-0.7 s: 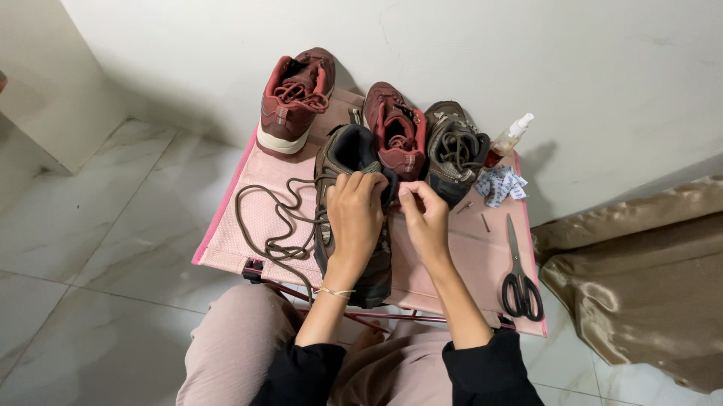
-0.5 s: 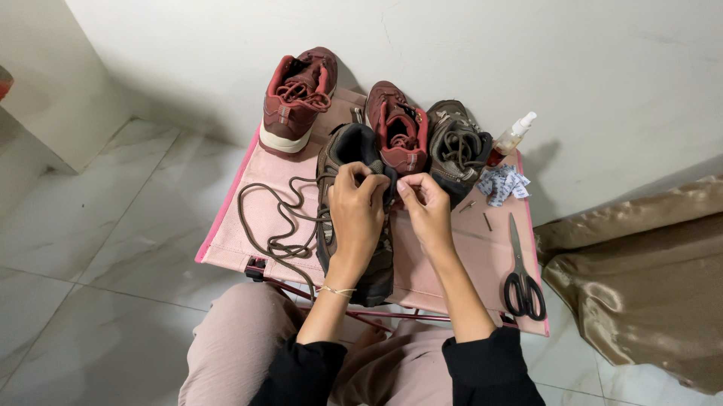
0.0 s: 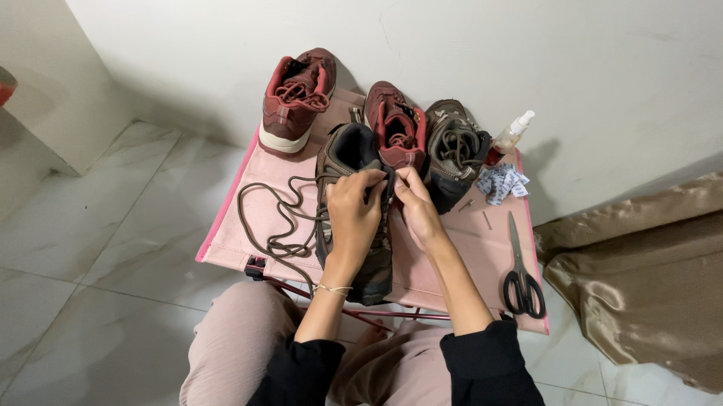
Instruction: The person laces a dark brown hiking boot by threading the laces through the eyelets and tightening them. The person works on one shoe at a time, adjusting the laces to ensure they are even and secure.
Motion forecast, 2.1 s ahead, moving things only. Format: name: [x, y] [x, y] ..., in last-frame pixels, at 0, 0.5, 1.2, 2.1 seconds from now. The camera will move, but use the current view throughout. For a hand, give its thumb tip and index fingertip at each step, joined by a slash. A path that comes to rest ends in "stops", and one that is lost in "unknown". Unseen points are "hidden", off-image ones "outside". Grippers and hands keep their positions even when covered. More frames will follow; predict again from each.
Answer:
dark brown shoelace: [299, 214] [301, 214] [313, 211] [320, 205]
left hand: [384, 182]/[385, 175] [370, 182]/[378, 172] [391, 219]/[375, 209] [383, 227]/[334, 211]
right hand: [396, 179]/[388, 181] [398, 180]/[394, 190] [406, 177]/[406, 191] [402, 181]/[399, 193]

